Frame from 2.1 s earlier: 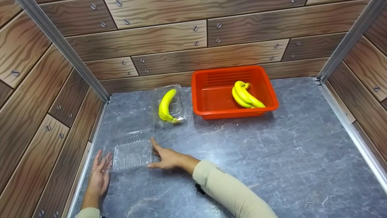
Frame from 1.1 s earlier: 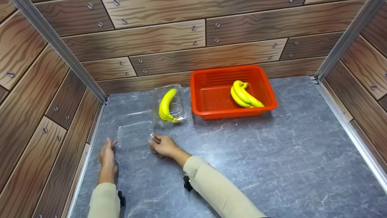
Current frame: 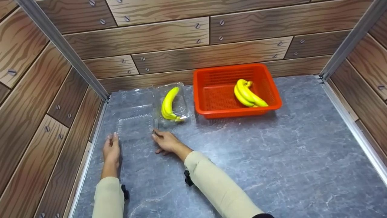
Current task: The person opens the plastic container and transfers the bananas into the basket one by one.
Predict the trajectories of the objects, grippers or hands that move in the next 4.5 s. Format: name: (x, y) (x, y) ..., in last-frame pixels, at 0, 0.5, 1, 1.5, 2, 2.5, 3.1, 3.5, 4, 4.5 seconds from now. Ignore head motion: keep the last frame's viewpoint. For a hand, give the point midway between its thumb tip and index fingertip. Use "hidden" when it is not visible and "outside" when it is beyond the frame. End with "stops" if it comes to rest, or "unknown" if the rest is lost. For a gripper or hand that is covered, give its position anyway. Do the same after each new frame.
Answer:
clear plastic clamshell container: (173, 104) (173, 104) (173, 104) (173, 104) (172, 104) (171, 107) (169, 119) (170, 131) (171, 133) (174, 135)
yellow banana bunch: (167, 104) (167, 104) (167, 104) (167, 104) (167, 102) (168, 102) (167, 114) (170, 126) (169, 129) (172, 131)
left hand: (119, 137) (120, 136) (126, 143) (163, 136) (171, 120) (165, 120) (159, 130) (161, 135) stops
right hand: (160, 134) (161, 135) (168, 137) (188, 135) (201, 134) (204, 129) (203, 122) (200, 121) (194, 124) (198, 129)

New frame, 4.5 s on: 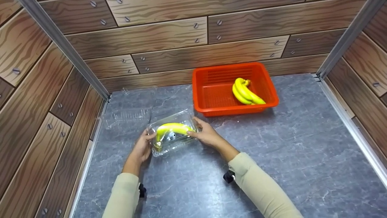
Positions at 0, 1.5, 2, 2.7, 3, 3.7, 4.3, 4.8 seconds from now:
clear plastic clamshell container: (173, 132) (205, 140) stops
yellow banana bunch: (172, 128) (204, 136) stops
left hand: (162, 132) (188, 134) (186, 133) (188, 146) stops
right hand: (197, 127) (228, 136) (228, 136) (228, 136) (228, 136) (229, 136) (218, 139) (207, 143)

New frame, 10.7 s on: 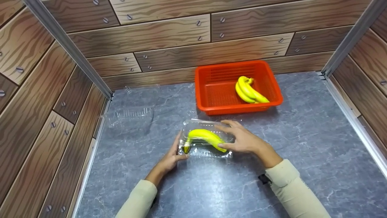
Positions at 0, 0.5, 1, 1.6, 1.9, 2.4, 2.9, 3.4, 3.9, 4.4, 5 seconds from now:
yellow banana bunch: (207, 136) (207, 136) (207, 136) (209, 143) (210, 144) (210, 144) (208, 144) (208, 144) (208, 144) (207, 142) (210, 133)
left hand: (191, 144) (192, 145) (192, 147) (192, 154) stops
right hand: (220, 139) (222, 131) (229, 120) (236, 102) (239, 105) (232, 117) (210, 147) (210, 145) (209, 146) (209, 144) (215, 136)

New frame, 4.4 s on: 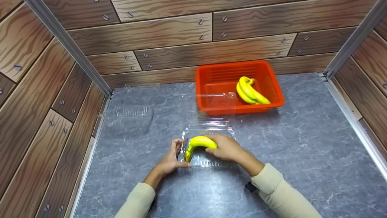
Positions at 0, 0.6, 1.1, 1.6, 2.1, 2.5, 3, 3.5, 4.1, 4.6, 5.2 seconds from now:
yellow banana bunch: (207, 142) (210, 134) (221, 122) (232, 116) (240, 107) (248, 90) (241, 73) (228, 82) (224, 87) (224, 88) (226, 91)
right hand: (209, 145) (215, 137) (228, 127) (237, 120) (247, 112) (255, 94) (246, 77) (235, 87) (231, 96) (233, 92) (246, 105)

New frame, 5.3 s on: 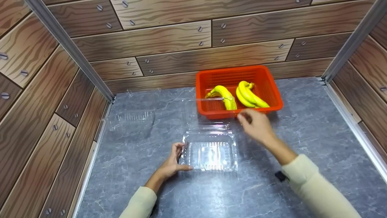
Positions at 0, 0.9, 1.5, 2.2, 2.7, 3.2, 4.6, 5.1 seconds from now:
clear plastic clamshell container: (209, 145) (209, 145) (208, 145) (207, 145) (201, 144) (188, 144) (176, 136) (178, 129)
left hand: (194, 158) (194, 158) (194, 158) (192, 158) (186, 159) (175, 158) (160, 147) (162, 143)
right hand: (243, 117) (235, 149) (236, 149) (233, 148) (227, 147) (215, 146) (200, 138) (202, 130)

